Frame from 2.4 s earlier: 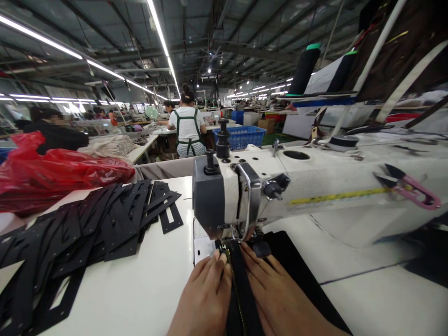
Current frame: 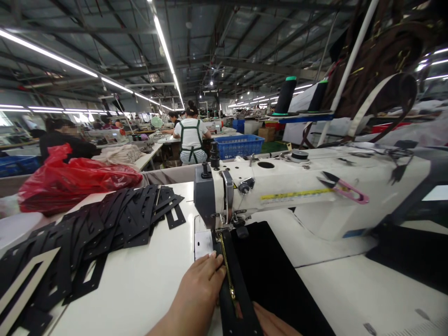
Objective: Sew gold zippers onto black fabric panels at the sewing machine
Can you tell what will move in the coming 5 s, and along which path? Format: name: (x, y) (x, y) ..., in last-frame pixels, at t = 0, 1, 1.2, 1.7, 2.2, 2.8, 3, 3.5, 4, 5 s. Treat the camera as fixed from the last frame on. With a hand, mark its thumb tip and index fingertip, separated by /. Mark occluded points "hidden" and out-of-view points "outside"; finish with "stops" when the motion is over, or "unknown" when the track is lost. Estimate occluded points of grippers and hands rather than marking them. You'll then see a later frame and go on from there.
black fabric panel with gold zipper: (253, 278) (248, 256) (248, 250) (255, 238) (258, 230) (256, 227) (256, 228) (233, 256) (230, 254) (256, 236)
left hand: (218, 274)/(229, 270) (218, 259)/(226, 252) (219, 256)/(226, 249) (215, 248)/(225, 247) (215, 264)/(224, 247) (212, 271)/(224, 258) (213, 265)/(224, 257) (219, 267)/(228, 258) (217, 275)/(228, 257) (218, 257)/(223, 262)

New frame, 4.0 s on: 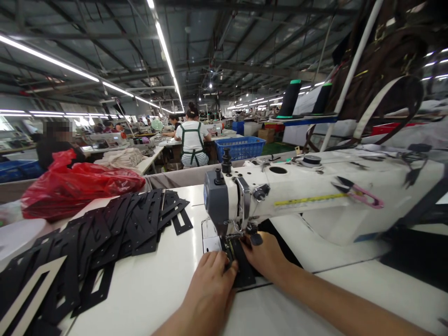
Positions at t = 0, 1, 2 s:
black fabric panel with gold zipper: (242, 261) (268, 242) (264, 232)
left hand: (231, 284)/(240, 265) (231, 265)/(235, 270) (229, 254)/(234, 253)
right hand: (243, 241)/(242, 248) (246, 279)/(238, 283) (248, 263)/(241, 263)

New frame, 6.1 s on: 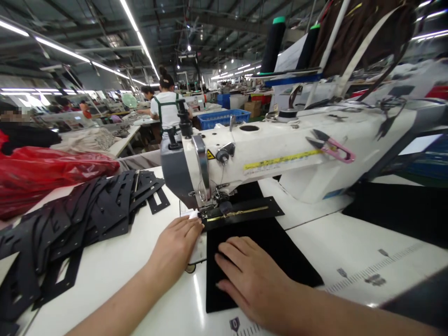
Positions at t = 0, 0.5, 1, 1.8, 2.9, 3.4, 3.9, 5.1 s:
black fabric panel with gold zipper: (245, 226) (244, 216) (247, 215) (256, 215) (247, 208) (221, 235) (222, 259) (230, 251)
left hand: (199, 233)/(207, 228) (194, 224)/(200, 225) (203, 233)/(208, 232) (204, 231)/(210, 229) (202, 223)/(204, 225) (199, 233)/(204, 230) (200, 268)/(213, 249) (198, 271)/(204, 279)
right hand: (223, 273)/(219, 264) (219, 244)/(213, 234) (215, 242)/(210, 240) (217, 230)/(209, 227) (215, 224)/(207, 223) (232, 249)/(233, 219) (243, 248)/(238, 261) unknown

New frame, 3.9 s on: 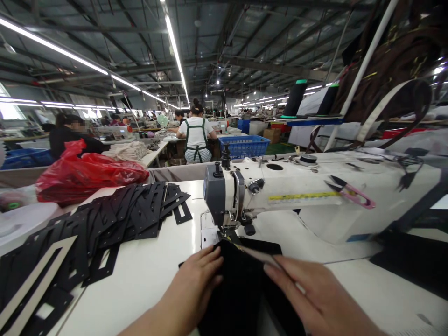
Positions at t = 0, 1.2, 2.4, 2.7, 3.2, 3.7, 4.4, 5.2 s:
black fabric panel with gold zipper: (244, 275) (250, 271) (255, 283) (255, 279) (250, 287) (258, 296) (257, 298) (261, 278)
left hand: (221, 281)/(234, 266) (220, 283)/(224, 294) (221, 261)/(226, 268) (222, 260)/(228, 265) (218, 257)/(229, 247) (221, 257)/(231, 253) (229, 260)/(234, 254) (235, 292)/(240, 272)

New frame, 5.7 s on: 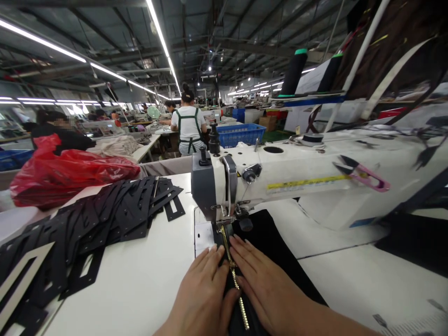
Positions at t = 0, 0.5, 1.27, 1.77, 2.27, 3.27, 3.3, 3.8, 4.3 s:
black fabric panel with gold zipper: (260, 245) (258, 234) (247, 264) (247, 267) (252, 247) (253, 230) (252, 229) (256, 223) (256, 219)
left hand: (230, 289)/(233, 267) (224, 261)/(227, 254) (221, 256)/(229, 250) (224, 256)/(228, 255) (220, 274)/(230, 265) (217, 263)/(224, 256) (216, 262)/(224, 258) (215, 251)/(222, 251) (216, 237)/(221, 244)
right hand: (242, 277)/(226, 252) (235, 248)/(222, 234) (229, 231)/(234, 234) (232, 225)/(232, 228) (237, 293)/(224, 271) (234, 258)/(224, 247) (235, 258)/(225, 248) (233, 245)/(225, 240) (231, 230)/(224, 235)

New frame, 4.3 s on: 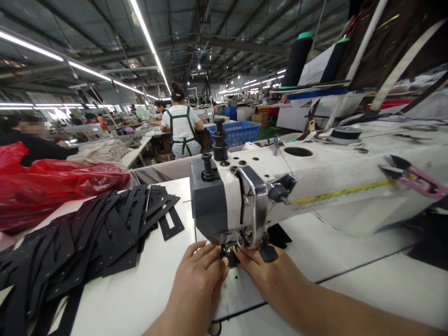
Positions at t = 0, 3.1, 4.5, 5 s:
black fabric panel with gold zipper: (273, 235) (273, 275) (295, 259) (295, 258)
left hand: (226, 262)/(232, 269) (227, 287)/(229, 274) (226, 258)/(230, 262) (224, 259)/(229, 263)
right hand: (244, 253)/(234, 257) (275, 218)/(277, 219) (243, 258)/(231, 259) (241, 257)/(227, 257)

